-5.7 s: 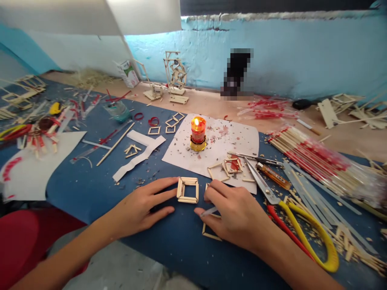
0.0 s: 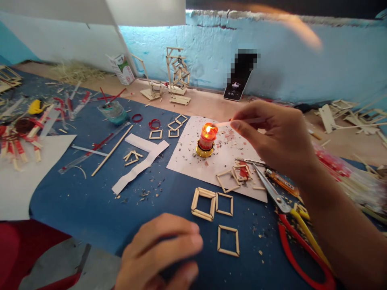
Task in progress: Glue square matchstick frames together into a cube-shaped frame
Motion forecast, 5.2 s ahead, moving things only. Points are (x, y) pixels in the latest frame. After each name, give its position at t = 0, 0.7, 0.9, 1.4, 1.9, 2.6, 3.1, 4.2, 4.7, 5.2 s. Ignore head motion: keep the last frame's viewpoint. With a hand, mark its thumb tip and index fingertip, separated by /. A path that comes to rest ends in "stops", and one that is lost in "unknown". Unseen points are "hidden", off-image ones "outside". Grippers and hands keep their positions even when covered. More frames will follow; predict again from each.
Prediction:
thin translucent glue stick with a blackened tip: (242, 122) (225, 204) (245, 205) (233, 204) (218, 201) (223, 202) (226, 202) (205, 200) (206, 193) (205, 197)
right hand: (235, 125)/(232, 126) (238, 210)/(232, 209) (256, 208)/(253, 203) (232, 206)/(232, 206) (219, 204)/(215, 205) (225, 203)/(222, 205) (243, 206)/(235, 209) (215, 201)/(213, 212) (221, 200)/(218, 219) (218, 203)/(213, 212)

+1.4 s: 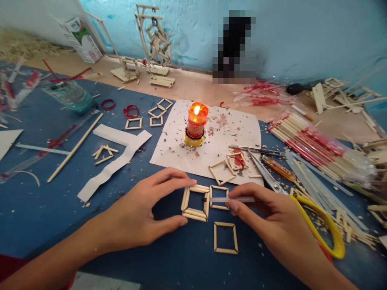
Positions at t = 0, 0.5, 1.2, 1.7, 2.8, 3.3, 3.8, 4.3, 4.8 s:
thin translucent glue stick with a blackened tip: (229, 200) (211, 198) (216, 198) (221, 201) (196, 198) (196, 191) (195, 195) stops
left hand: (182, 211)/(197, 186) (178, 209)/(195, 187) (174, 206)/(193, 185) (179, 208)/(197, 186) stops
right hand: (227, 202)/(227, 201) (213, 201)/(208, 203) (220, 199)/(216, 201) (241, 203)/(233, 208) (207, 199)/(206, 212) (214, 198)/(212, 221) (212, 202)/(206, 212) (208, 210)/(213, 231) (216, 203)/(205, 213)

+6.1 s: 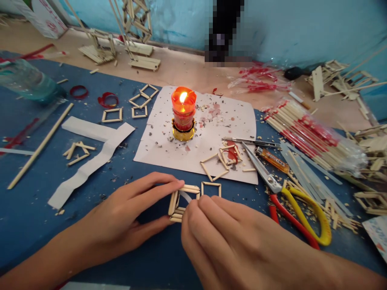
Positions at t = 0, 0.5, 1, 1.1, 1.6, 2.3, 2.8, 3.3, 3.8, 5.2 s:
thin translucent glue stick with a blackened tip: (187, 197) (193, 206) (251, 216) (246, 187) (221, 86) (226, 91) (233, 130) (195, 204) (187, 196) (185, 198)
right hand: (193, 241)/(187, 222) (216, 241)/(211, 253) (279, 231)/(272, 211) (277, 202)/(264, 193) (222, 91)/(208, 98) (219, 92)/(205, 97) (233, 136)/(227, 139) (210, 208)/(202, 210) (202, 206)/(193, 209) (199, 204)/(188, 208)

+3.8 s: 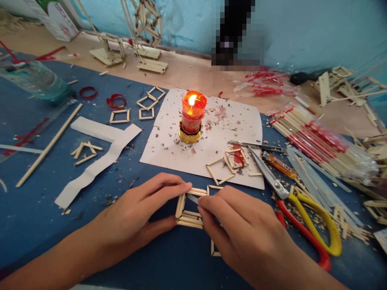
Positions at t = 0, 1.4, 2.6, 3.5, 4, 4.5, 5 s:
thin translucent glue stick with a blackened tip: (194, 199) (192, 201) (202, 204) (205, 210) stops
left hand: (171, 206)/(192, 190) (174, 209)/(193, 191) (176, 211)/(192, 190) stops
right hand: (209, 210)/(200, 212) (207, 208)/(196, 211) (205, 206)/(204, 207) (229, 220)/(212, 212) (210, 214)/(199, 202) (203, 211)/(200, 202) (212, 210)/(204, 208)

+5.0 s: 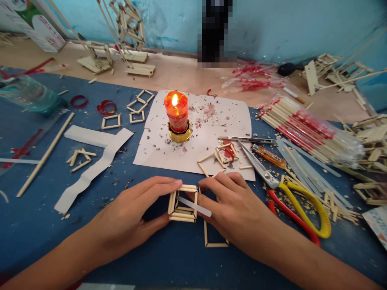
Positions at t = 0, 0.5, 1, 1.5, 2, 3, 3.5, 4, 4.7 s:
cube-shaped wooden stick frame: (183, 203) (183, 203) (183, 203) (179, 198) (165, 162) (178, 199) (170, 199) (170, 201) (181, 203)
thin translucent glue stick with a blackened tip: (195, 206) (192, 214) (194, 211) (211, 202) (218, 94) (249, 164) (216, 180) (194, 179) (203, 180)
left hand: (170, 209)/(183, 187) (170, 211)/(183, 187) (170, 212)/(183, 187) (171, 213)/(178, 175) (156, 186)/(154, 141) (167, 219)/(168, 178) (157, 214)/(171, 177) (156, 208)/(173, 185) (169, 207)/(184, 184)
right hand: (204, 205)/(197, 203) (201, 231)/(192, 222) (213, 226)/(203, 234) (236, 206)/(238, 207) (235, 87)/(235, 87) (256, 171)/(256, 159) (217, 208)/(210, 190) (197, 217)/(184, 188) (204, 213)/(192, 185)

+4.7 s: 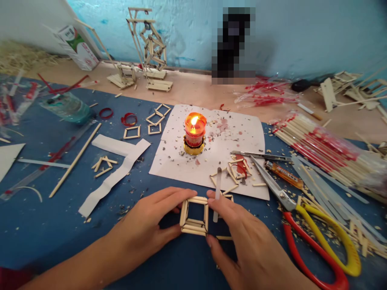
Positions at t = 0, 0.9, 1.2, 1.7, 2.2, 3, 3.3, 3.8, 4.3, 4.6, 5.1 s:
cube-shaped wooden stick frame: (194, 216) (197, 210) (197, 210) (197, 208) (198, 213) (197, 212) (197, 212) (196, 211) (197, 210) (197, 210) (194, 208)
thin translucent glue stick with a blackened tip: (218, 195) (284, 261) hidden hidden hidden hidden hidden (248, 241) (267, 207) (246, 216) (230, 201)
left hand: (182, 219)/(198, 197) (176, 246)/(182, 207) (179, 253)/(201, 232) (191, 233)/(208, 207) (189, 230)/(204, 217) (183, 221)/(203, 204) (180, 219)/(200, 195) (185, 221)/(199, 197) (188, 228)/(199, 200) (189, 229)/(200, 202) (188, 230)/(197, 205)
right hand: (218, 230)/(208, 201) (275, 260)/(269, 268) (270, 263)/(241, 254) (230, 237)/(218, 232) (219, 234)/(210, 225) (221, 240)/(207, 222) (219, 242)/(207, 221) (255, 254)/(234, 246) (265, 221)/(260, 208) (237, 215)/(228, 202) (230, 217)/(223, 195)

